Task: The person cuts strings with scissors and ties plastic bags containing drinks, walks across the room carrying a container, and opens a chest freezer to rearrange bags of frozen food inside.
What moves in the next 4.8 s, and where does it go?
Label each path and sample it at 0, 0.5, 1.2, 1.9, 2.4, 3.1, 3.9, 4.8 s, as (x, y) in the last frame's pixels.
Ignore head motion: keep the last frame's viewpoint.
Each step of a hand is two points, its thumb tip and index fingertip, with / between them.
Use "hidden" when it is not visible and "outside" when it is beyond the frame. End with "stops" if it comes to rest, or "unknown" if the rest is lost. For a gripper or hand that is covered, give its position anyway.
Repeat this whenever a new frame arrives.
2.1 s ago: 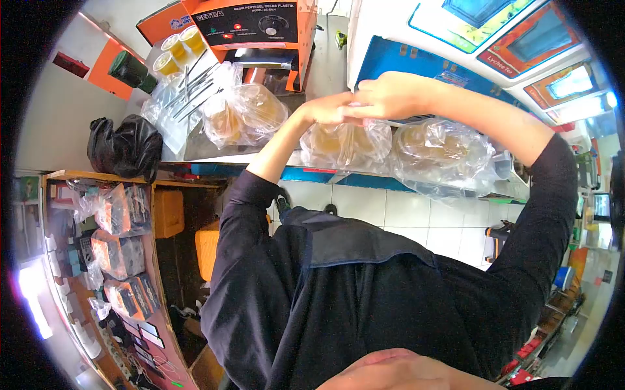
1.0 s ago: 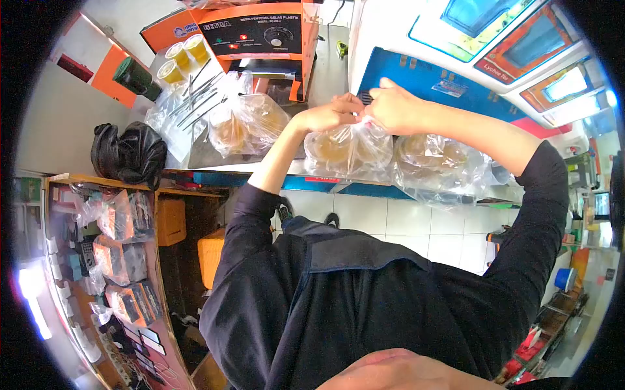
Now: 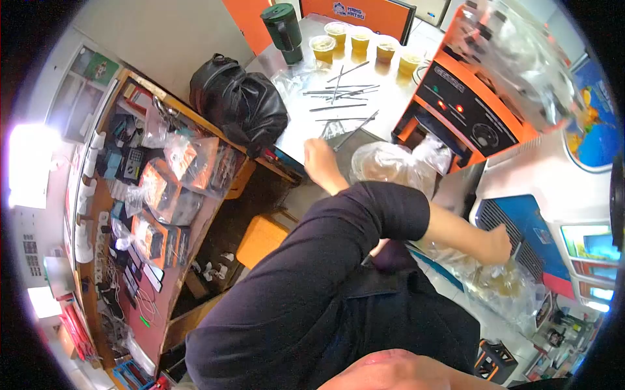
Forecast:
clear plastic bag of drink cups: (454, 258) (453, 259) (455, 258) (458, 244) (460, 251) (455, 244) stops
thin twist tie: hidden (342, 104) (341, 99) (442, 181) (506, 261) (491, 255) (488, 246) (495, 246)
left hand: (487, 257)/(489, 254) (484, 258)/(486, 257) (484, 259)/(488, 257) (481, 244)/(491, 243) (481, 246)/(489, 247) (484, 238)/(491, 228) (488, 248)/(485, 238) (492, 244)/(486, 237)
right hand: (306, 145)/(306, 145) (331, 106)/(330, 110) (325, 105)/(328, 107) (493, 282)/(495, 276) (501, 276)/(504, 272) (489, 259)/(489, 255) (493, 250)/(495, 246) (499, 251)/(500, 250)

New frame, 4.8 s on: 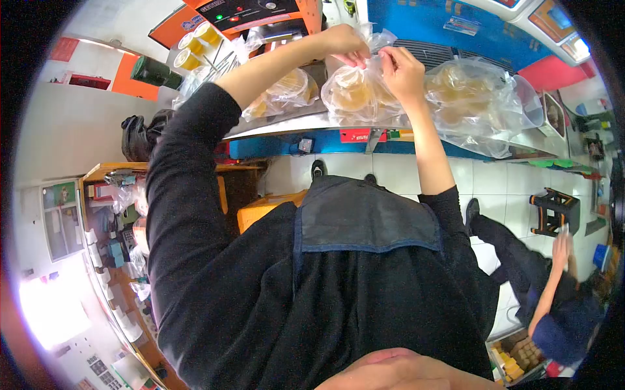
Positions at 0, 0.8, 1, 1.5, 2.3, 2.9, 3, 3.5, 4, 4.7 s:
clear plastic bag of drink cups: (471, 100) (471, 100) (471, 100) (471, 100) (471, 100) (473, 96) (469, 98) (458, 104) (463, 99) (446, 103)
thin twist tie: hidden hidden hidden hidden (426, 97) (476, 70) (482, 67) (505, 56) hidden hidden
left hand: (369, 55)/(365, 58) (353, 69)/(325, 38) (195, 102)/(189, 108) (211, 87)/(210, 90) (398, 99)/(398, 88) (496, 54)/(488, 41) (498, 56)/(488, 41) (487, 111)/(484, 66) (479, 78)/(481, 70) (476, 97)/(473, 65)
right hand: (383, 54)/(383, 52) (402, 64)/(407, 47) (312, 142)/(304, 139) (251, 111)/(250, 110) (408, 95)/(403, 81) (522, 76)/(519, 63) (506, 95)/(507, 54) (500, 57)/(503, 52) (520, 95)/(530, 68) (484, 79)/(484, 69)

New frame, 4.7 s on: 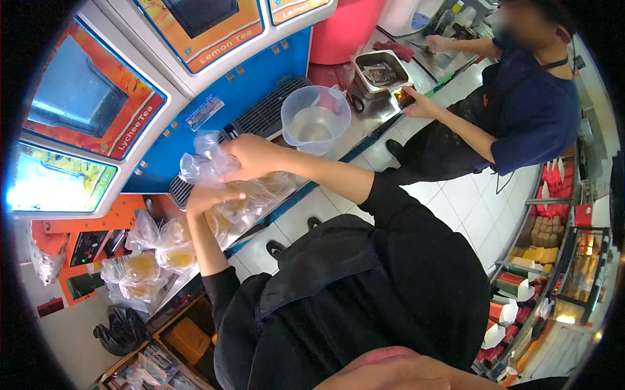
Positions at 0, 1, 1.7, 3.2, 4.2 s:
clear plastic bag of drink cups: (246, 195) (250, 187) (245, 183) (251, 183) (252, 184)
left hand: (240, 196)/(225, 155) (244, 182)/(237, 157) (222, 162)/(231, 154) (229, 173)/(223, 163) (230, 176)/(220, 164)
right hand: (227, 180)/(226, 161) (232, 161)/(225, 156) (202, 151)/(182, 139) (248, 146)/(242, 135) (249, 150)/(245, 146)

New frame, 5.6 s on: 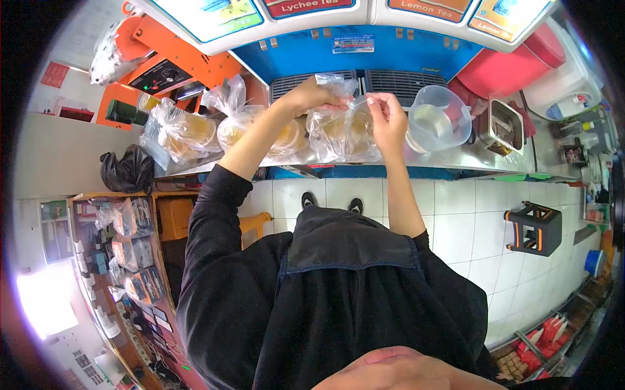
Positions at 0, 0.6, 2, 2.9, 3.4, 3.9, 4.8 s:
thin twist tie: (359, 101) (352, 113) hidden hidden hidden hidden hidden
clear plastic measuring jug: (437, 119) (437, 119) (437, 119) (444, 123) (506, 144) (600, 254) (595, 280)
left hand: (345, 102)/(348, 88) (344, 105)/(346, 93) (352, 113)/(352, 88) (439, 141)/(424, 105) (496, 123)/(486, 101) (601, 244)/(607, 214) (596, 273)/(602, 263)
right hand: (370, 99)/(371, 98) (357, 108)/(356, 107) (376, 117)/(377, 110) (453, 113)/(455, 106) (512, 153)/(512, 135) (594, 260)/(597, 244) (592, 289)/(592, 287)

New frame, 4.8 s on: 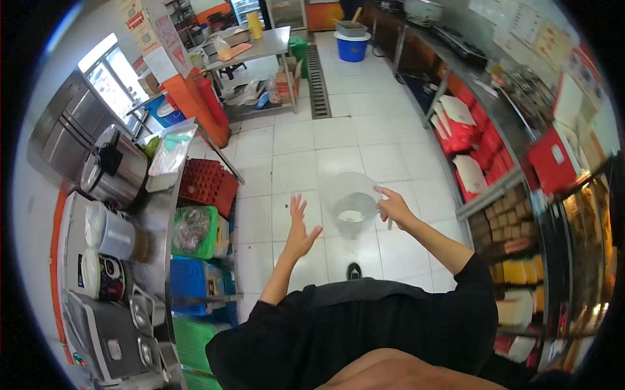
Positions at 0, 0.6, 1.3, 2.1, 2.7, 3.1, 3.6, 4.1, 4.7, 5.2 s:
clear plastic measuring jug: (352, 204) (326, 103) (321, 111) (321, 116) (321, 116) (321, 117) (322, 118) (321, 116) (263, 100) (188, 119)
left hand: (323, 227)/(293, 197) (279, 99)/(271, 90) (309, 109)/(313, 113) (311, 111)/(311, 114) (313, 111)/(312, 115) (313, 112)/(311, 117) (312, 115)/(309, 120) (310, 115)/(305, 117) (241, 88)/(237, 94) (194, 92)/(190, 99)
right hand: (377, 205)/(374, 189) (337, 100)/(334, 97) (329, 110)/(326, 110) (328, 114)/(326, 117) (327, 114)/(327, 115) (327, 115)/(328, 115) (327, 114)/(327, 115) (327, 109)/(329, 108) (261, 85)/(264, 85) (183, 110)/(183, 111)

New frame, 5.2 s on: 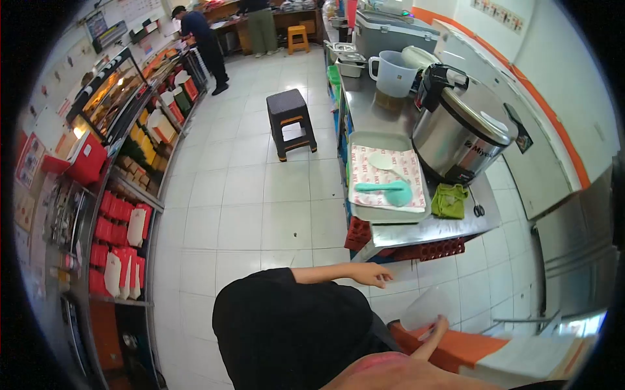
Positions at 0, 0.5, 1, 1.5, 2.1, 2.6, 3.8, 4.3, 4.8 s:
clear plastic measuring jug: (428, 310) (490, 300) (525, 197) (541, 245) (516, 96) (519, 92) (514, 74) (514, 74) hidden
white chest freezer lid: hidden hidden hidden (496, 63) (496, 63) (496, 63) hidden (514, 80) (514, 80)
left hand: (384, 287)/(391, 278) (498, 241)/(499, 235) (504, 229)/(506, 226) (518, 166)/(516, 162) (508, 109)/(502, 111) (496, 73)/(495, 72) unknown
right hand: (439, 315)/(439, 316) (499, 301)/(499, 302) (543, 197)/(545, 188) (541, 225)/(540, 226) (524, 96)/(526, 93) (522, 87)/(523, 87) unknown

